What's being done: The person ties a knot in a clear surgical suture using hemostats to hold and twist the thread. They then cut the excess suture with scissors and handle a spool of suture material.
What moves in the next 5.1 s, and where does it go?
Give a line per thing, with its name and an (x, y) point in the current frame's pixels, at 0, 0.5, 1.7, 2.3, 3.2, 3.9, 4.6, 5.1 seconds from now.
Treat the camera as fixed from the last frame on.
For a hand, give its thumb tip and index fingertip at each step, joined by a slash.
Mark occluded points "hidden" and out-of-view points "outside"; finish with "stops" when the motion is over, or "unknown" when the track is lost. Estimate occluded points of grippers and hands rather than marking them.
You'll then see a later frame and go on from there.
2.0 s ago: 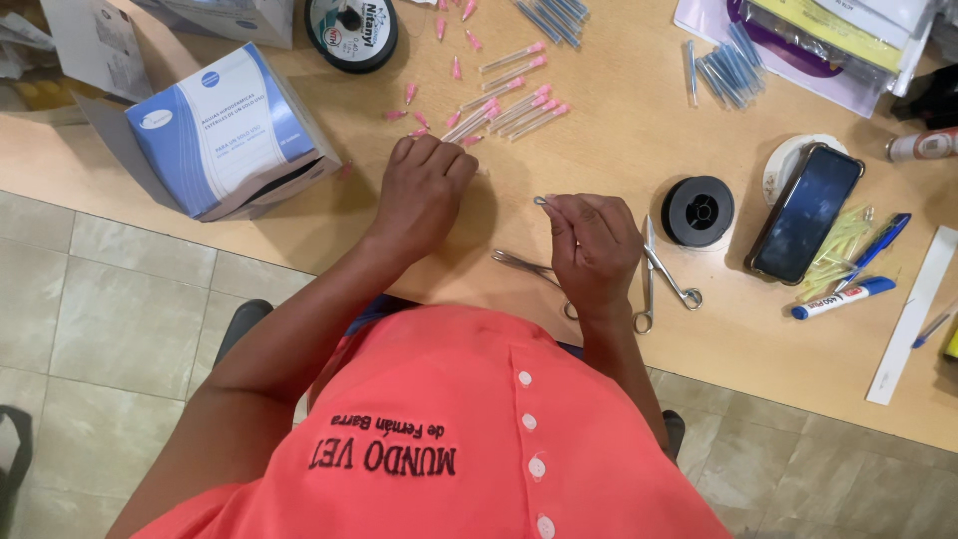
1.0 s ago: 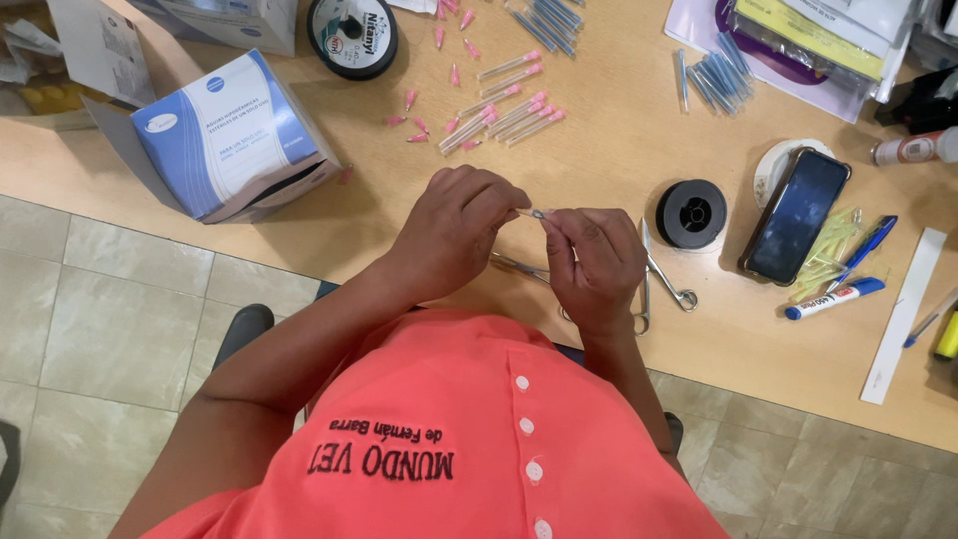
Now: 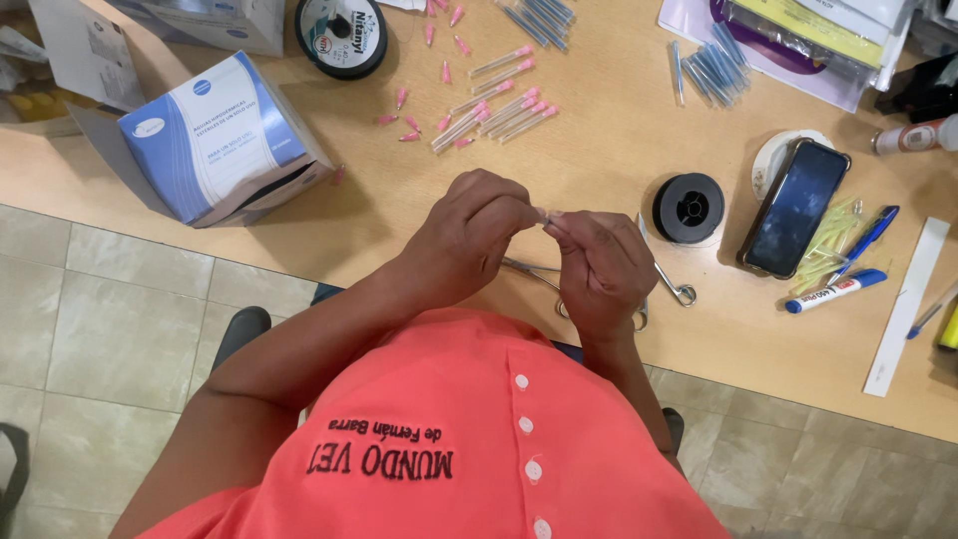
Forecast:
clear needle cap with blue suture inside: (549, 222) (572, 231) (558, 220) (563, 236) (567, 228) (575, 221) (572, 200) (564, 207)
left hand: (514, 213)/(528, 225) (520, 215)/(552, 222) (534, 230)/(534, 228) (545, 234)/(545, 232) (554, 225)/(554, 224) (546, 219)/(568, 199) (545, 201)/(558, 173) (538, 206)/(546, 177)
right hand: (554, 219)/(555, 222) (546, 232)/(574, 189) (552, 223)/(560, 203) (551, 245)/(562, 235) (559, 227)/(567, 229) (581, 215)/(587, 217) (569, 204)/(581, 205) (564, 203)/(573, 201)

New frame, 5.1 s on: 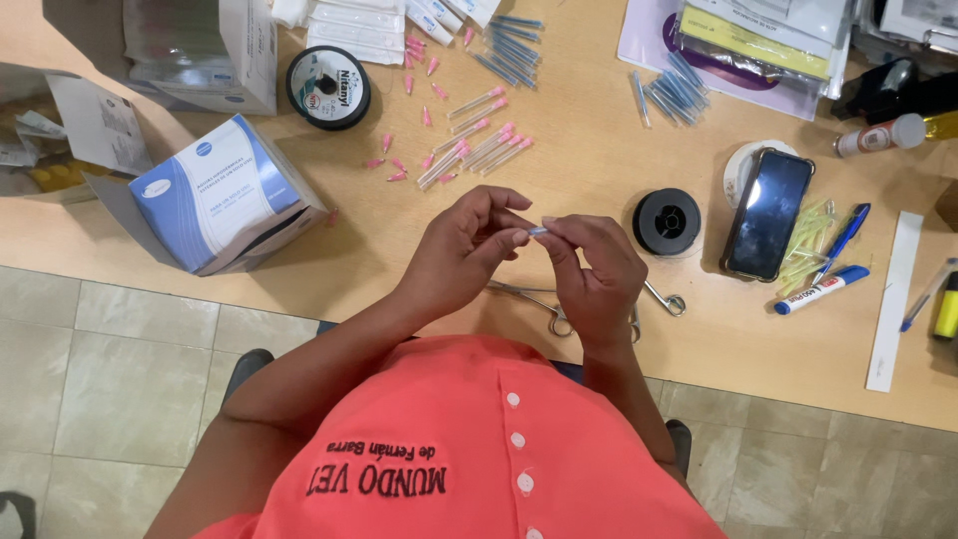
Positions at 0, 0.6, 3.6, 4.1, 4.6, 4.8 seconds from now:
clear needle cap with blue suture inside: (537, 231) (525, 217) (518, 121) stops
left hand: (519, 232)/(524, 204) (504, 227)/(506, 222) outside unknown

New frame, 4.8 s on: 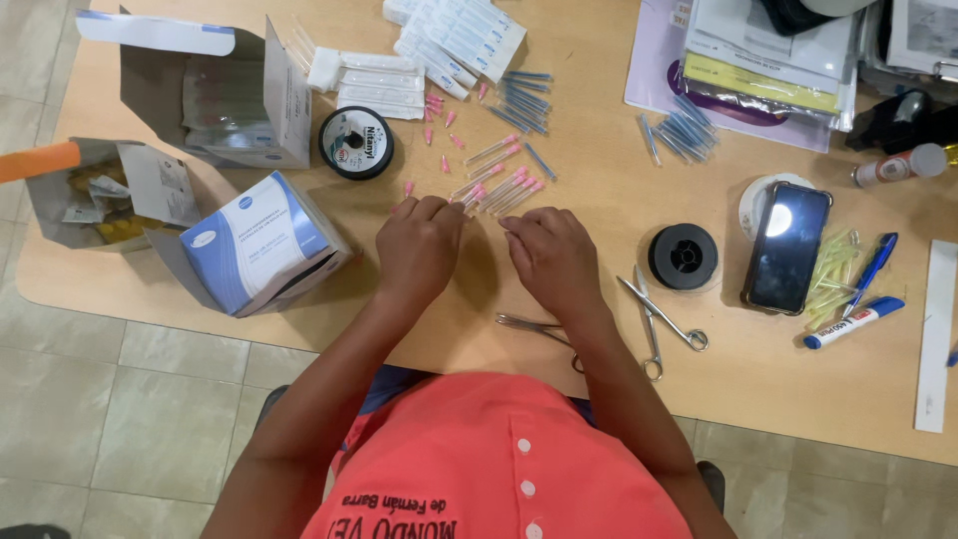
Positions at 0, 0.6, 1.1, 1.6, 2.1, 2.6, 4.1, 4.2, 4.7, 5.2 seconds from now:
hypodermic needle with pink hub: hidden hidden (495, 261) (511, 296) (538, 290) (538, 273) (530, 261) (530, 261) (532, 263) (552, 261)
empty clear needle cap: hidden hidden hidden hidden (518, 293) (509, 263) (500, 245) stops
black Nitanyl thread spool: (356, 142) (356, 142) (356, 142) (356, 142) (356, 142) (356, 142) (368, 128) (368, 131) (370, 127) (374, 126)
left hand: (460, 221)/(458, 216) (459, 219)/(447, 217) (486, 270)/(494, 268) (496, 304)/(513, 305) (505, 295)/(539, 280) (504, 260)/(500, 254) (397, 159)/(387, 162) (399, 160)/(381, 152) (409, 141)/(327, 91) (416, 149)/(330, 100)
right hand: (510, 236)/(506, 225) (487, 231)/(487, 214) (500, 259)/(506, 260) (518, 286)/(534, 303) (550, 277)/(553, 290) (554, 266)/(562, 261) (553, 255)/(564, 253) (553, 254)/(563, 253) (567, 258)/(569, 261) (599, 255)/(605, 252)

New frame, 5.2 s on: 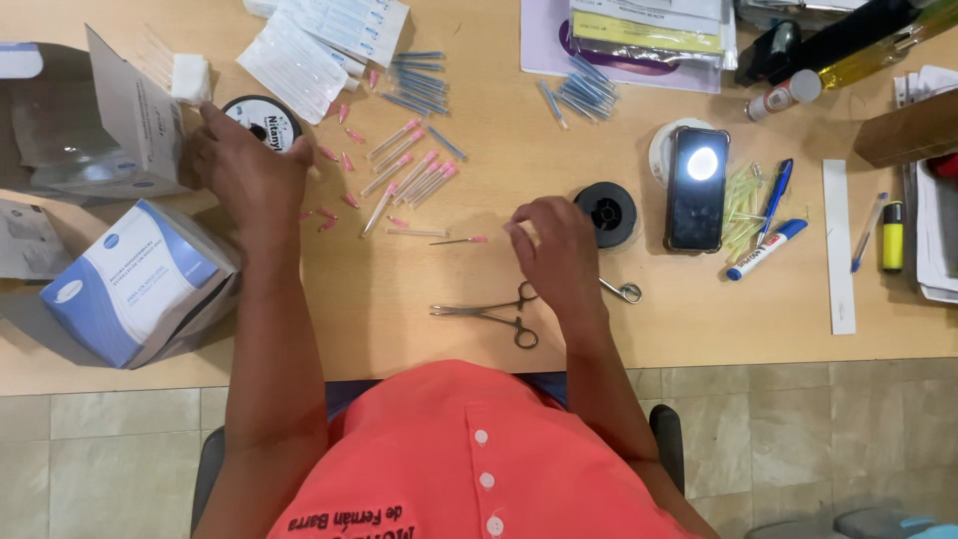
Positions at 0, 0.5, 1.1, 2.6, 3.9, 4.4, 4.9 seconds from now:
black Nitanyl thread spool: (605, 214) (607, 196) (568, 219) (427, 216) (563, 263) (538, 318) (528, 304)
left hand: (311, 146)/(199, 107) (299, 144)/(210, 110) (300, 143)/(215, 110) (400, 212)/(402, 202) (365, 188)/(373, 200) (172, 105)/(180, 130) (272, 152)/(273, 173)
right hand: (516, 225)/(521, 221) (631, 195)/(619, 154) (622, 196)/(555, 171) (588, 215)/(568, 223) (596, 221)/(565, 213) (516, 310)/(502, 290) (510, 274)/(505, 278)

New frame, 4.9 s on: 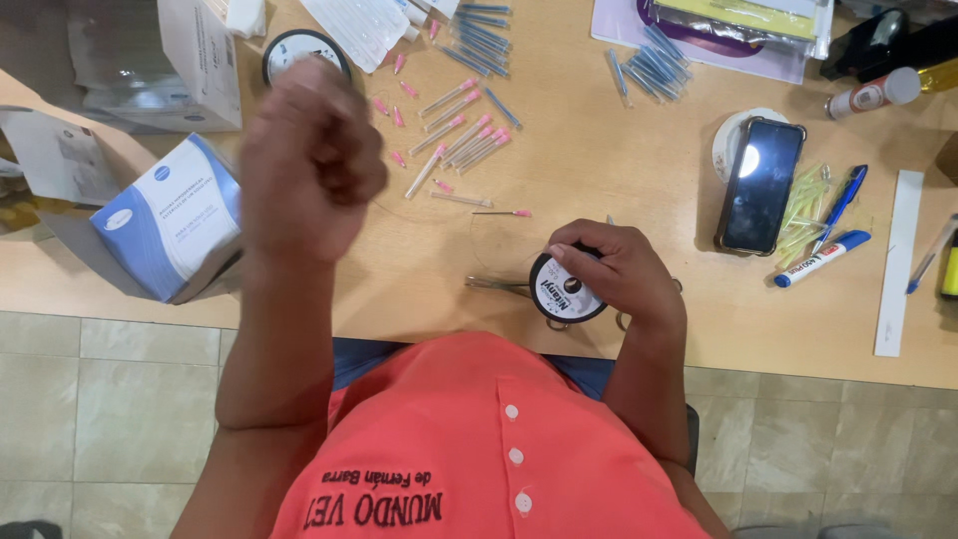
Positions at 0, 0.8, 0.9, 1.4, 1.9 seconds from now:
black Nitanyl thread spool: (569, 284) (564, 281) (566, 287) (581, 307) (563, 285)
left hand: (340, 91)/(339, 114) (478, 189)/(472, 201) (415, 137)/(398, 154) (86, 29)/(119, 31) (547, 263)/(550, 234)
right hand: (556, 252)/(550, 255) (541, 275)/(542, 237) (544, 278)/(544, 246) (571, 273)/(561, 282) (548, 249)/(533, 243)

